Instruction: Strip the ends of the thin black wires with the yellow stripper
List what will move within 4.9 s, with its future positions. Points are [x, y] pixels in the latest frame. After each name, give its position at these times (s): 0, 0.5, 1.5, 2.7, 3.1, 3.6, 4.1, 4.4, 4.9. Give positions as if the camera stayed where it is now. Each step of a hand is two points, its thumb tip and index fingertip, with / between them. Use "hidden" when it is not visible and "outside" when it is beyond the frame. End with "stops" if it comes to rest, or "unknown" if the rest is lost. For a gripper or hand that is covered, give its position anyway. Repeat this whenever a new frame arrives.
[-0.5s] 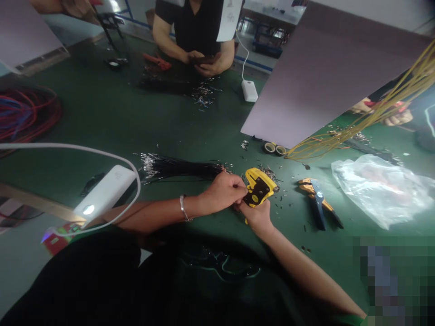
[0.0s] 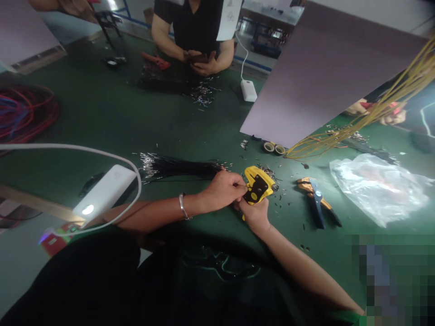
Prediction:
yellow wire stripper: [257, 187] [257, 187] [259, 183] [263, 187] [269, 200] [261, 201] [260, 202] stops
thin black wire: [246, 187] [247, 187] [248, 187] [243, 177] [244, 178] [240, 184] [240, 187] stops
left hand: [244, 190]/[244, 196] [246, 188]/[243, 197] [247, 187]/[246, 194] [242, 178]/[243, 180] [242, 180]/[243, 181] [239, 185]/[238, 190] [239, 188]/[238, 197] [238, 189]/[237, 197] [236, 189]/[235, 198]
right hand: [237, 196]/[239, 201] [238, 194]/[239, 201] [240, 192]/[240, 199] [240, 200]/[242, 198] [251, 222]/[248, 212] [245, 223]/[242, 213] [243, 223]/[240, 216] [242, 222]/[240, 216] [238, 220]/[239, 220]

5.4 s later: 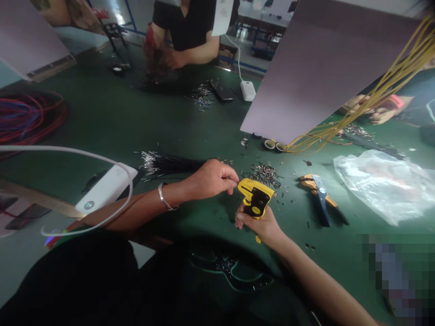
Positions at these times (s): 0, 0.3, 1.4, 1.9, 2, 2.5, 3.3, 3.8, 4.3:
yellow wire stripper: [257, 200] [257, 200] [255, 198] [261, 195] [262, 193] [271, 193] [271, 196] [272, 194] [263, 196]
thin black wire: [237, 183] [237, 183] [236, 180] [237, 178] [236, 177] [243, 187] [245, 201] [245, 196] [242, 177]
left hand: [231, 184]/[236, 193] [231, 187]/[238, 190] [232, 181]/[236, 188] [233, 179]/[237, 182] [233, 178]/[238, 181] [238, 189]/[244, 190] [245, 203]/[246, 203] [245, 196]/[246, 195] [241, 178]/[242, 180]
right hand: [236, 213]/[241, 218] [236, 213]/[240, 217] [235, 209]/[242, 214] [241, 208]/[244, 209] [242, 208]/[244, 209] [247, 205]/[247, 201] [247, 204]/[247, 200] [248, 204]/[248, 200] [246, 214]/[243, 208]

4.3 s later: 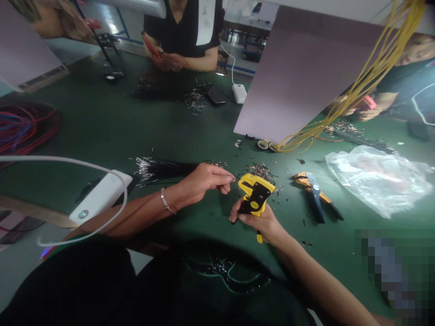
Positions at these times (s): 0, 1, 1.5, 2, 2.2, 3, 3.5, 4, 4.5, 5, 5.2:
yellow wire stripper: [256, 197] [252, 197] [251, 198] [251, 198] [251, 199] [251, 201] [250, 199] [258, 196] [262, 192] stops
thin black wire: [235, 178] [232, 179] [231, 179] [231, 180] [231, 181] [230, 181] [228, 177] [230, 178] [235, 188] [239, 198] [239, 197]
left hand: [234, 180]/[235, 181] [229, 181]/[234, 186] [230, 181]/[234, 186] [230, 181]/[233, 188] [230, 181]/[233, 189] [230, 182]/[232, 186] [229, 178]/[228, 184] [230, 177]/[231, 181] [236, 187]/[234, 191] [240, 196]/[238, 201] [240, 197]/[239, 202]
right hand: [239, 215]/[237, 210] [236, 215]/[236, 212] [234, 214]/[236, 214] [233, 213]/[237, 214] [232, 213]/[238, 216] [231, 213]/[238, 218] [231, 212]/[238, 214] [236, 210]/[239, 209] [240, 208]/[241, 202] [241, 201]/[243, 196] [241, 200]/[242, 196]

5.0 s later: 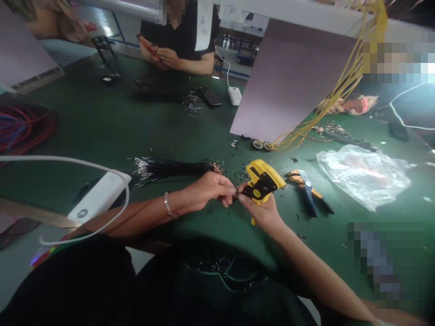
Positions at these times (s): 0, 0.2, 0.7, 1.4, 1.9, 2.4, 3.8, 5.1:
yellow wire stripper: [261, 186] [261, 188] [263, 187] [259, 187] [254, 190] [252, 182] [245, 185] [242, 187]
right hand: [239, 196]/[240, 192] [239, 194]/[239, 192] [240, 194]/[241, 193] [238, 194]/[238, 192] [235, 195]/[237, 192] [233, 196]/[234, 192] [232, 203]/[230, 200] [224, 196]/[227, 197]

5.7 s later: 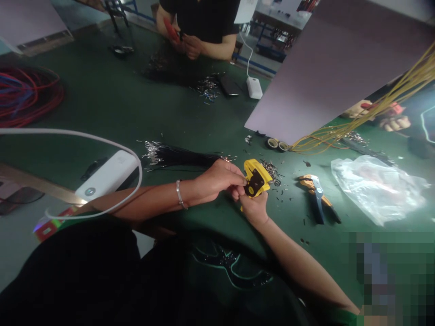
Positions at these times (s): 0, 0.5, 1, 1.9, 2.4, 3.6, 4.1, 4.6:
yellow wire stripper: [255, 181] [255, 180] [269, 172] [279, 184] [280, 184] [281, 183] [286, 185] [272, 189]
thin black wire: [245, 181] [246, 181] [247, 181] [249, 137] [247, 139] [250, 132] hidden hidden
left hand: [247, 184]/[247, 186] [247, 183]/[247, 185] [248, 181]/[247, 184] [246, 144]/[248, 143] [244, 142]/[246, 140] [247, 137]/[248, 136] [229, 146]/[230, 146] [204, 150]/[207, 152]
right hand: [236, 188]/[238, 194] [237, 184]/[238, 192] [247, 180]/[248, 184] [256, 196]/[256, 193] [258, 196]/[259, 193] [260, 194]/[260, 191] [262, 195]/[263, 192] [254, 207]/[253, 192]

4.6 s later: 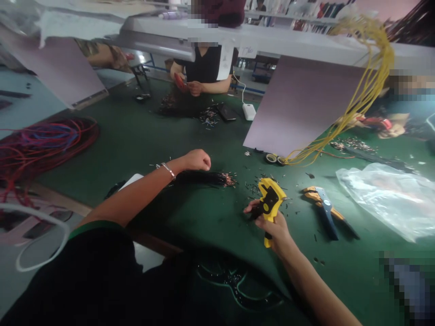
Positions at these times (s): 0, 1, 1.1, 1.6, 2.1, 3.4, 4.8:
yellow wire stripper: [270, 201] [277, 196] stops
thin black wire: hidden hidden hidden hidden [205, 174] [245, 179] [252, 198]
left hand: [206, 169]/[209, 170] [197, 178]/[196, 180] [198, 180]/[197, 182] [198, 184]/[197, 188] [202, 175]/[203, 179] [244, 180]/[246, 183] [247, 198]/[252, 203]
right hand: [254, 221]/[253, 205] [261, 217]/[257, 207] [261, 217]/[257, 207] [261, 216]/[257, 206] stops

